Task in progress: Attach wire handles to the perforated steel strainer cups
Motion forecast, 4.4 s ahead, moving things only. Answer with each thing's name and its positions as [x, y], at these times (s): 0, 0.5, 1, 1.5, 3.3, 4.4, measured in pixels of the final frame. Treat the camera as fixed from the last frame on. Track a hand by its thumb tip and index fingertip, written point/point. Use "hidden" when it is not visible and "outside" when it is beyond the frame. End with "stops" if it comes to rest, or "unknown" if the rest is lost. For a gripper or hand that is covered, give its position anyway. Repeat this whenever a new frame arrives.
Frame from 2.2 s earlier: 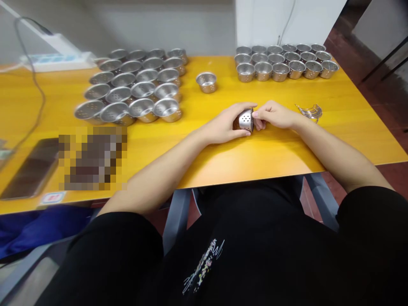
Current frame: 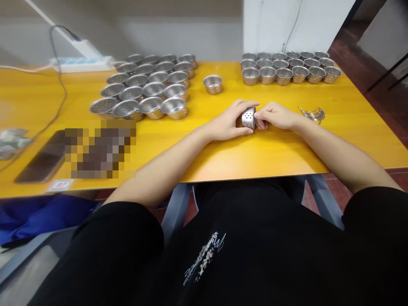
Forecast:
thin curved wire handle: hidden [254, 112] [252, 112] [252, 112] [241, 114] [248, 114]
left hand: [254, 137]/[258, 104] [255, 128]/[258, 105] stops
right hand: [247, 116]/[264, 129] [249, 121]/[261, 131] [253, 119]/[263, 129] [253, 121]/[262, 129] [245, 110]/[249, 102] [245, 114]/[249, 117]

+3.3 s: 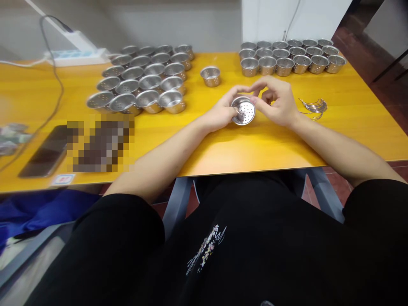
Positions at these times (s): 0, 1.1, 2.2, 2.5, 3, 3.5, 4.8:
perforated steel strainer cup: [243, 110] [247, 113] [248, 116] stops
right hand: [244, 102]/[248, 94] [243, 107]/[248, 111] [245, 111]/[248, 113] [246, 110]/[247, 109] [244, 109]/[244, 109] [244, 108]/[246, 111] [247, 109]/[241, 109]

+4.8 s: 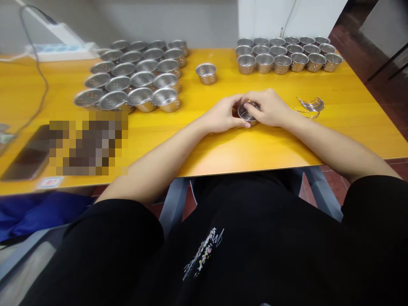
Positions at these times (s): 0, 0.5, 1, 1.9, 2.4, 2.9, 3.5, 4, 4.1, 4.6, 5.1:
perforated steel strainer cup: [247, 113] [248, 113] [249, 114] [249, 115] [248, 113] [245, 112] [245, 112] [248, 113] [250, 113] [248, 109] [262, 83]
left hand: [251, 129]/[249, 110] [251, 129]/[248, 113] [252, 130]/[248, 113] [253, 130]/[248, 113] [253, 129]/[250, 110] [254, 130]/[247, 113] [254, 130]/[248, 114] [253, 128]/[251, 111] [253, 128]/[251, 110] [249, 124]/[250, 93] [248, 124]/[242, 81]
right hand: [245, 107]/[238, 107] [245, 108]/[243, 109] [245, 108]/[244, 107] [246, 110]/[245, 109] [240, 106]/[242, 110] [242, 102]/[243, 104] [242, 101]/[243, 103] [238, 105]/[242, 104] [240, 106]/[244, 104] [242, 114]/[246, 106] [256, 96]/[254, 81]

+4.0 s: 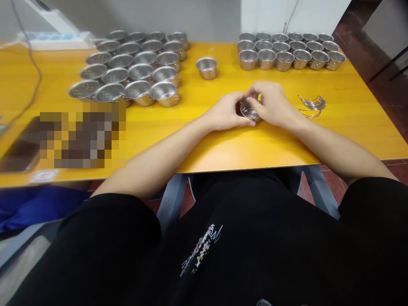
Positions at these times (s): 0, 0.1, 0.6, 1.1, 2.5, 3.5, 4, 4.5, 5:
perforated steel strainer cup: [249, 110] [251, 110] [249, 106] [264, 79] [338, 71] [340, 71] [342, 71] stops
left hand: [253, 125]/[251, 108] [253, 126]/[252, 107] [250, 122]/[251, 90] [248, 121]/[244, 77] [246, 121]/[251, 105] [247, 121]/[251, 108] stops
right hand: [239, 101]/[243, 101] [241, 103]/[245, 101] [243, 111]/[247, 103] [257, 93]/[256, 78] [326, 86]/[353, 63] [328, 80]/[353, 64] [329, 82]/[354, 63] [337, 62]/[362, 32] [296, 79]/[302, 83]

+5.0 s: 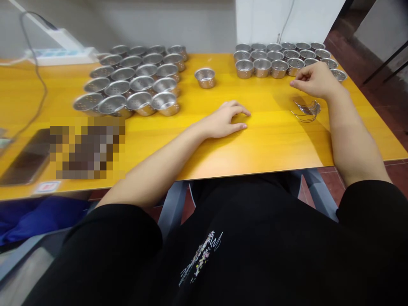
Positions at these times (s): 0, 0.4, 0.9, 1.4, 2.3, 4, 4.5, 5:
thin curved wire handle: hidden hidden [301, 99] [302, 96] [305, 89] [298, 96] [301, 94] [298, 93]
left hand: [245, 127]/[249, 117] [245, 128]/[249, 117] [245, 128]/[249, 118] [246, 128]/[249, 118] [246, 128]/[249, 118] [234, 110]/[235, 90] unknown
right hand: [291, 85]/[297, 88] [295, 106]/[302, 105] [300, 99]/[303, 98] unknown

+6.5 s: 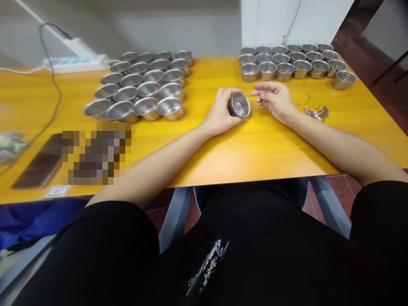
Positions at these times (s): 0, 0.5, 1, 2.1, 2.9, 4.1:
thin curved wire handle: [256, 96] [255, 96] [259, 98] [254, 101] [253, 98] [251, 104]
left hand: [249, 120]/[240, 94] [250, 122]/[244, 92] [247, 123]/[242, 94] [251, 125]/[248, 96] stops
right hand: [250, 87]/[257, 87] [254, 76]/[256, 92] [261, 83]/[260, 98] [249, 91]/[255, 105] [252, 93]/[254, 102] [243, 99]/[259, 113]

